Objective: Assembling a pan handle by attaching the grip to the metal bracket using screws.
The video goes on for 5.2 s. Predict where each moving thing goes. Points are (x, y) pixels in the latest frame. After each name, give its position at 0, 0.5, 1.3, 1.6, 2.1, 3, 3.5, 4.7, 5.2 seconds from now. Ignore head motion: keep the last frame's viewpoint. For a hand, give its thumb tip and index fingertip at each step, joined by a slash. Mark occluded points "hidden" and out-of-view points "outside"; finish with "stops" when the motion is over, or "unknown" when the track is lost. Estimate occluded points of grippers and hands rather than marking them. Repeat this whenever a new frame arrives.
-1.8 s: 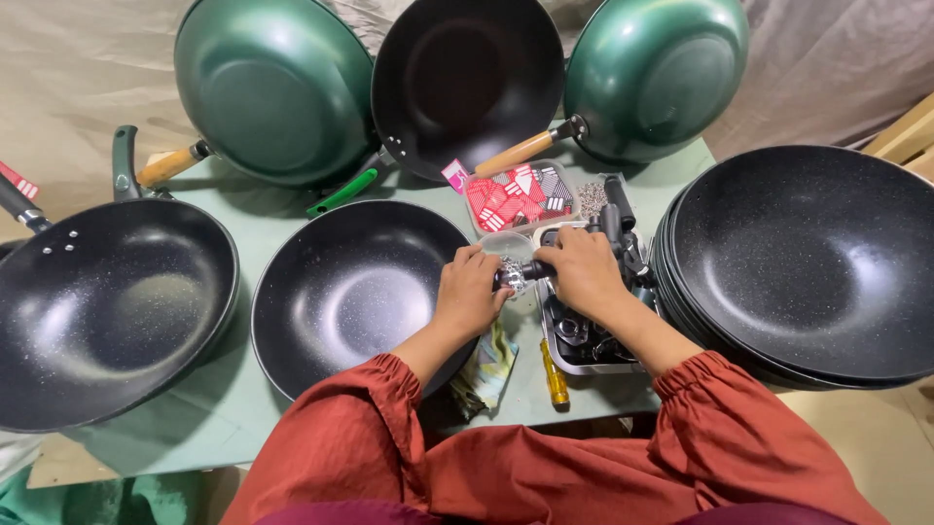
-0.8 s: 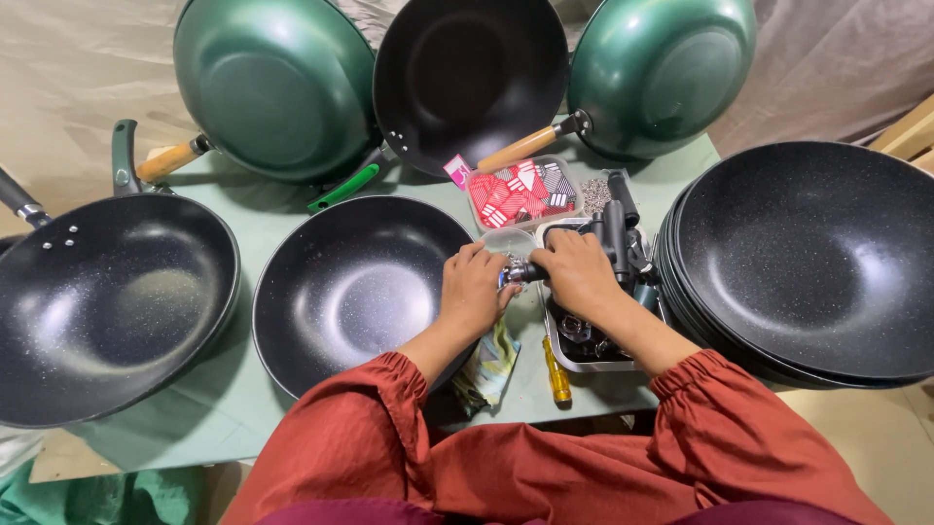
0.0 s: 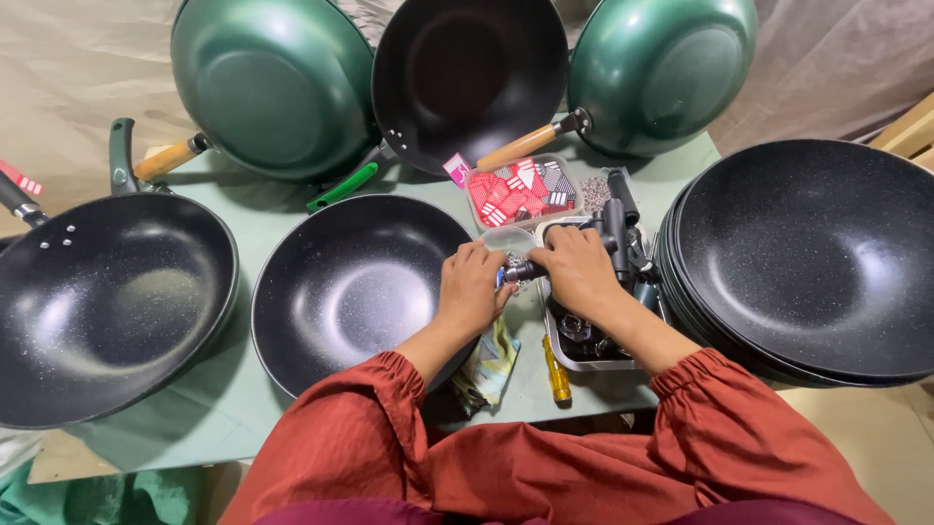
right hand: (551, 264)/(540, 261) (535, 277)/(526, 263) (546, 263)/(535, 263) (541, 264)/(530, 265) (550, 263)/(541, 262) (538, 264)/(531, 267) (540, 286)/(538, 268) stops

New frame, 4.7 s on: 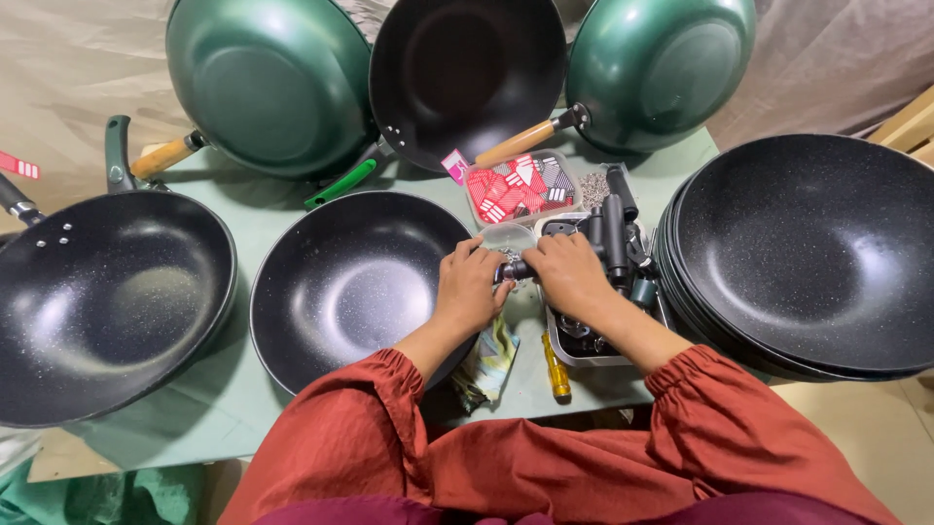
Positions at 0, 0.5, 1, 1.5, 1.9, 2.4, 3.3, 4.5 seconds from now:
black handle grip: (547, 267) (548, 265) (547, 267) (550, 265) (550, 265) (548, 266) (547, 265) (560, 228)
right hand: (540, 282)/(532, 260) (538, 279)/(531, 261) (535, 284)/(528, 261) (537, 278)/(534, 260) (543, 275)/(537, 260) (537, 279)/(529, 261) (541, 280)/(534, 258) (551, 217)/(567, 206)

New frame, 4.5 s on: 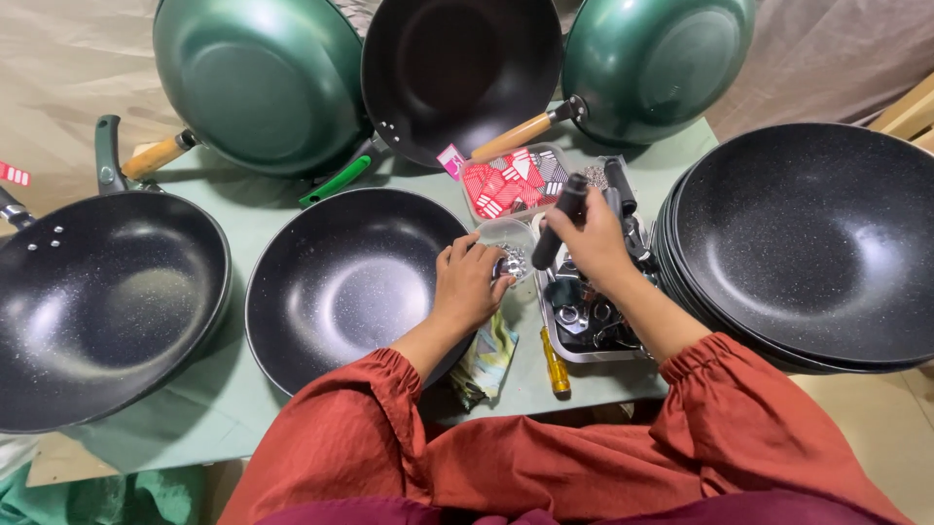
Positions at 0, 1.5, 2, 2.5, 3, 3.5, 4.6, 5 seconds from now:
black handle grip: (559, 222) (554, 257) stops
right hand: (549, 211)/(565, 200) (557, 252)/(540, 249) (544, 273)/(531, 253) (544, 272)/(529, 251) (541, 273)/(527, 254) (539, 275)/(524, 254) (540, 277)/(525, 256) (547, 272)/(532, 252)

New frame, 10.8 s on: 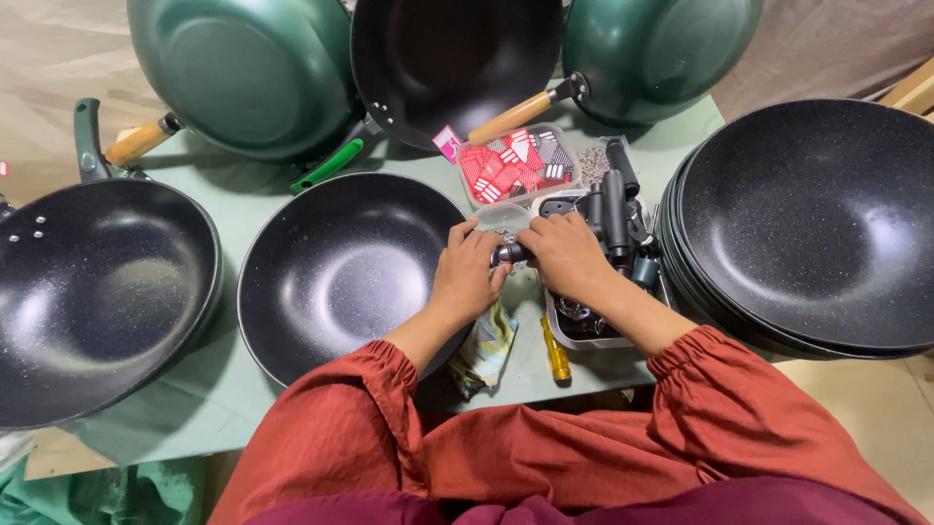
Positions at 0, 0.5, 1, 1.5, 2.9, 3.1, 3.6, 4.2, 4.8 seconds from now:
black handle grip: (547, 246) (548, 246) (553, 244) (552, 248) (583, 266) (589, 269) (584, 292) stops
dark green handle end cap: hidden hidden hidden hidden hidden hidden (643, 165) (497, 229) (447, 212)
long metal screw rod: hidden hidden hidden hidden hidden (642, 237) (578, 220) (541, 191) (502, 198)
left hand: (507, 268)/(499, 245) (510, 268)/(501, 245) (509, 267)/(500, 245) (507, 267)/(501, 245) (500, 271)/(492, 236) (510, 266)/(501, 232) (528, 254)/(538, 243) (484, 236)/(496, 234) (433, 197)/(432, 206)
right hand: (533, 265)/(528, 245) (551, 203)/(545, 192) (620, 218)/(610, 218) (600, 258)/(580, 222) (634, 225)/(642, 195) (684, 191)/(690, 163) (632, 180)/(653, 128) (584, 170)/(565, 131) (541, 189)/(540, 186)

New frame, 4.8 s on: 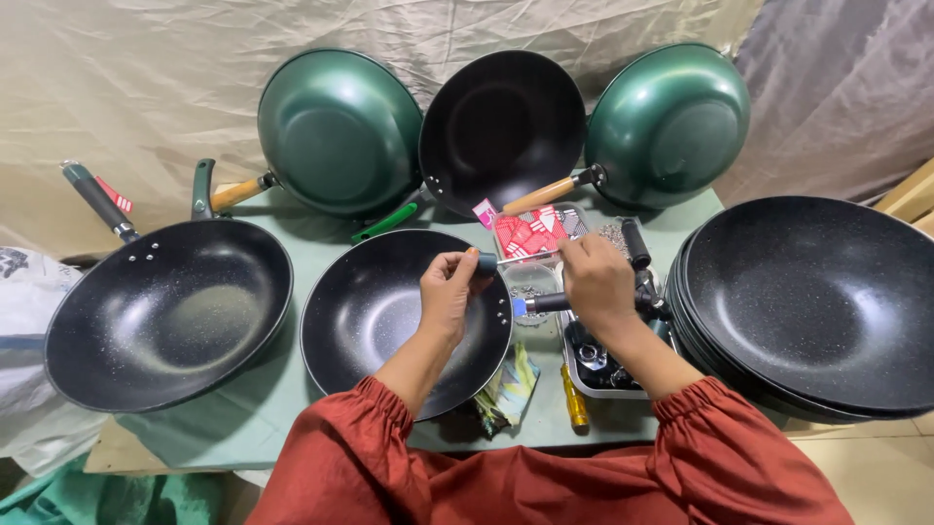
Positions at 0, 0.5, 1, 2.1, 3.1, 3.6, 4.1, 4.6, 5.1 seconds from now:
dark green handle end cap: (483, 264) (460, 247) (448, 244) (465, 301) (436, 275) (446, 269) (424, 255) (450, 259) (505, 296)
long metal screw rod: (530, 257) (507, 268) (499, 264) (514, 259) (482, 271) (483, 250) (480, 275) (477, 276) (476, 262)
left hand: (474, 251)/(471, 259) (448, 239)/(444, 233) (446, 241)/(449, 224) (465, 276)/(477, 279) (447, 246)/(443, 243) (449, 267)/(450, 240) (403, 245)/(406, 236) (459, 256)/(422, 233) (488, 264)/(497, 260)
right hand: (563, 251)/(562, 250) (540, 282)/(538, 276) (529, 296)/(522, 289) (552, 242)/(538, 239) (527, 297)/(520, 295) (528, 291)/(521, 283) (536, 296)/(529, 293) (529, 298)/(519, 293) (519, 316)/(511, 295)

